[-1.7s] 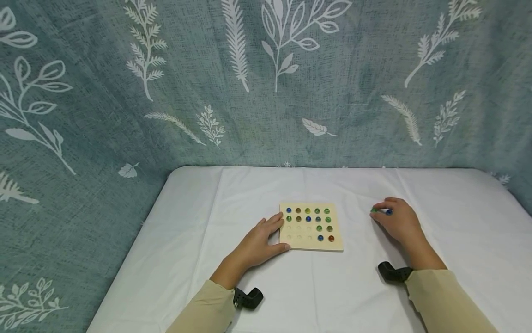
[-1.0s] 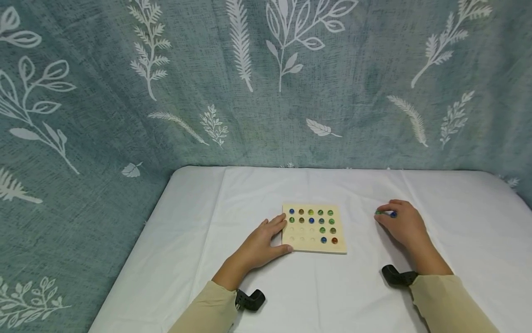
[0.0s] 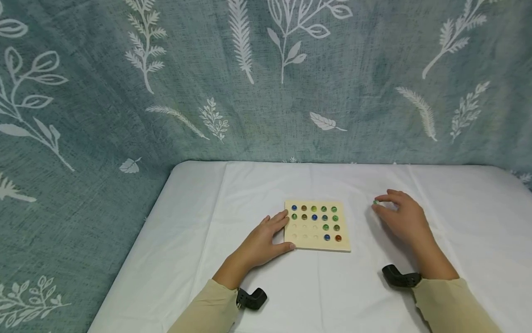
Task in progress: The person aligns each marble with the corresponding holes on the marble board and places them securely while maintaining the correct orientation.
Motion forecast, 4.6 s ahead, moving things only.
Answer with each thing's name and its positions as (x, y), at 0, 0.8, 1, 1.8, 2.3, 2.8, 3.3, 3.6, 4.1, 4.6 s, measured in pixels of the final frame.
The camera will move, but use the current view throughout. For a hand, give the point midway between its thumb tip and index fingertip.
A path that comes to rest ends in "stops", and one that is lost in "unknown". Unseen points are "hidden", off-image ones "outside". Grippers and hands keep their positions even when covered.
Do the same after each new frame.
green glass marble: (376, 202) (323, 217) (319, 222) (315, 227) stops
right hand: (374, 200) (326, 216) (322, 222) (319, 226) (324, 224) (357, 216) (407, 214) (419, 215) (416, 219) (415, 222)

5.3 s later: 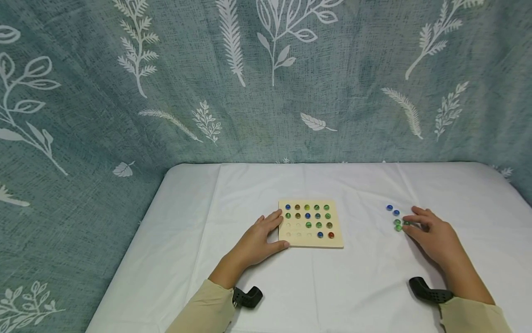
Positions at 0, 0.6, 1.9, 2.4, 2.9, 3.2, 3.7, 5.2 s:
green glass marble: (406, 223) (407, 224) (330, 224) (318, 227) (313, 231) (308, 233) stops
right hand: (404, 218) (406, 218) (332, 222) (321, 225) (316, 228) (314, 231) (315, 232) (406, 208)

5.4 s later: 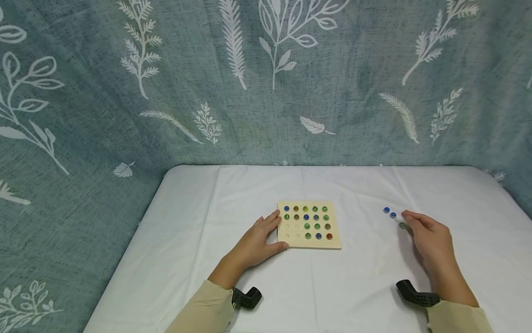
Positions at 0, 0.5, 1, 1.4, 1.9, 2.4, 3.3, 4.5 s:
green glass marble: hidden (415, 227) (415, 230) (416, 229) (418, 226) (358, 216) (306, 220) hidden
right hand: (408, 211) (413, 222) (416, 225) (416, 225) (417, 220) (360, 214) (310, 219) unknown

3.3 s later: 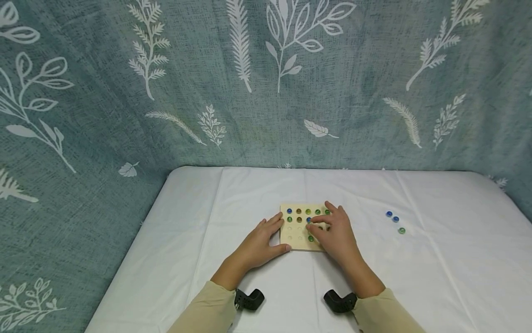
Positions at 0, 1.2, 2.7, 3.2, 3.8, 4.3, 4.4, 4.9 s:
green glass marble: (309, 223) hidden (300, 229) stops
green glass marble: (402, 230) (402, 230) (402, 230) (401, 230) (400, 231) (402, 228) (402, 226) (357, 216)

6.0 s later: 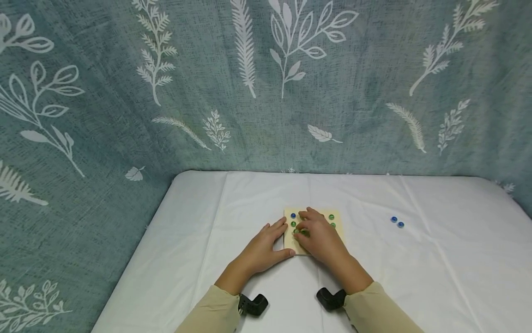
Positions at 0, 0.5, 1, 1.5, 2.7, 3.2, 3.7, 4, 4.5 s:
blue glass marble: (394, 219) (394, 219) (394, 219) (394, 219) (394, 219) (392, 219) (391, 219) (379, 214) (331, 223)
right hand: (300, 231) (299, 232) (304, 229) (341, 212) (394, 215) (392, 217) (391, 218) (378, 213) (334, 222)

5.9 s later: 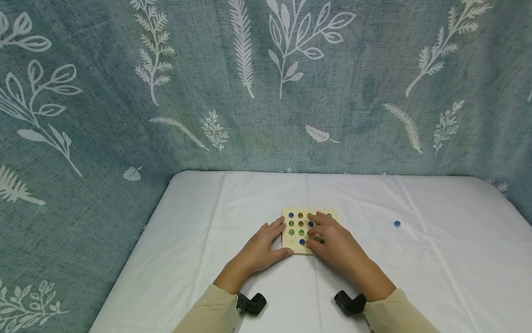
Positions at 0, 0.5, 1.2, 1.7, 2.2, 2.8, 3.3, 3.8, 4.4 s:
blue glass marble: (397, 224) (397, 224) (398, 223) (398, 223) (396, 227) (397, 226) (390, 222) (356, 216) (303, 232)
right hand: (311, 238) (343, 222) (398, 213) (399, 220) (396, 225) (396, 225) (390, 219) (357, 217) (306, 233)

